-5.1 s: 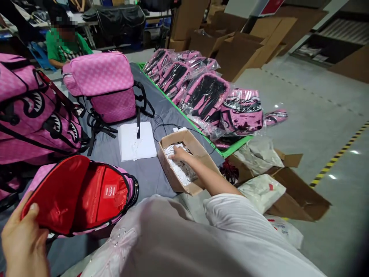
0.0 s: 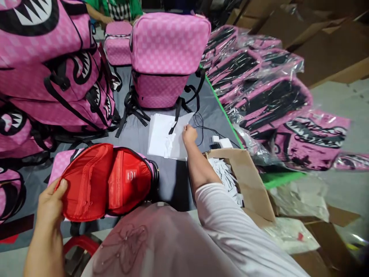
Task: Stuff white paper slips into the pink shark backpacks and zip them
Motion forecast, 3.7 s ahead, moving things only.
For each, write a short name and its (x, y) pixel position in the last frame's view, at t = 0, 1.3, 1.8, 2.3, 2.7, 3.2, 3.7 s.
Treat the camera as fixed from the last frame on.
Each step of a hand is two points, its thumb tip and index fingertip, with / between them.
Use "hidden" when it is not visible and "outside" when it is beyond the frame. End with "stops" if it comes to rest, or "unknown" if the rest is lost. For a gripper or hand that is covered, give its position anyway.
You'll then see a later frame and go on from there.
pink shark backpack: (103, 183) (96, 190) (71, 202) (67, 203) (66, 203) (67, 200) (67, 199)
white paper sheet: (172, 135) (172, 141) (138, 176) (142, 176) (146, 171) (138, 168) (138, 172)
left hand: (73, 183)/(69, 177) (74, 181)/(73, 177) (60, 187)/(69, 180) (55, 189)/(67, 183) (52, 192)/(65, 184) (53, 190)/(65, 185) (54, 189)/(66, 184)
right hand: (186, 129)/(187, 129) (166, 140)/(163, 135) (117, 176)/(116, 181) (120, 198)/(119, 179) (124, 189)/(124, 171) (118, 180)/(116, 167) (119, 194)/(114, 180)

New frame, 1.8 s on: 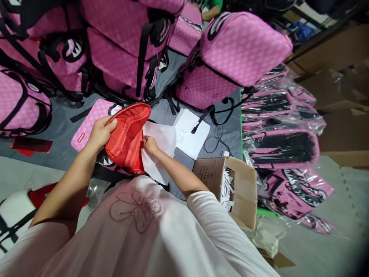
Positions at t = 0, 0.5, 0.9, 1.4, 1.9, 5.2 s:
pink shark backpack: (118, 138) (114, 138) (113, 138) (114, 136) (114, 135) (127, 131)
left hand: (120, 121)/(119, 121) (113, 121)/(116, 123) stops
right hand: (143, 141)/(141, 144) (136, 160)/(140, 145) (140, 156)/(145, 142) (138, 146)/(139, 134) (134, 157)/(133, 144) (168, 157)/(166, 160)

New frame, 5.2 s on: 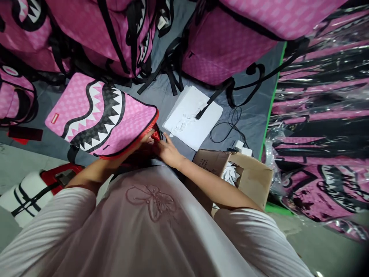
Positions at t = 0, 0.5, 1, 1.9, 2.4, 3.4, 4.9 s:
pink shark backpack: (104, 119) (106, 124) (111, 128) (116, 138) (107, 136) (107, 130) (102, 126)
right hand: (154, 149)/(154, 153) (155, 151)/(154, 153) (154, 155)/(150, 153) (88, 146)/(86, 133) (97, 135)/(95, 128) (124, 165)/(123, 164) (93, 151)/(98, 154)

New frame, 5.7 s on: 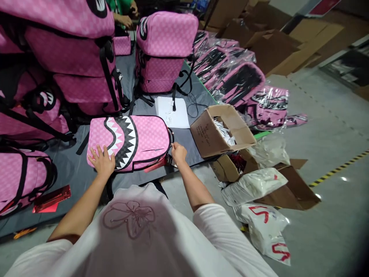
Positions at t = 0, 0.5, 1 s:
pink shark backpack: (130, 143) (159, 142) (150, 133)
left hand: (113, 154)/(104, 147) (168, 150)/(163, 134) (115, 129)/(110, 125)
right hand: (174, 147)/(173, 150) (188, 104)/(199, 116) (167, 109)/(178, 111)

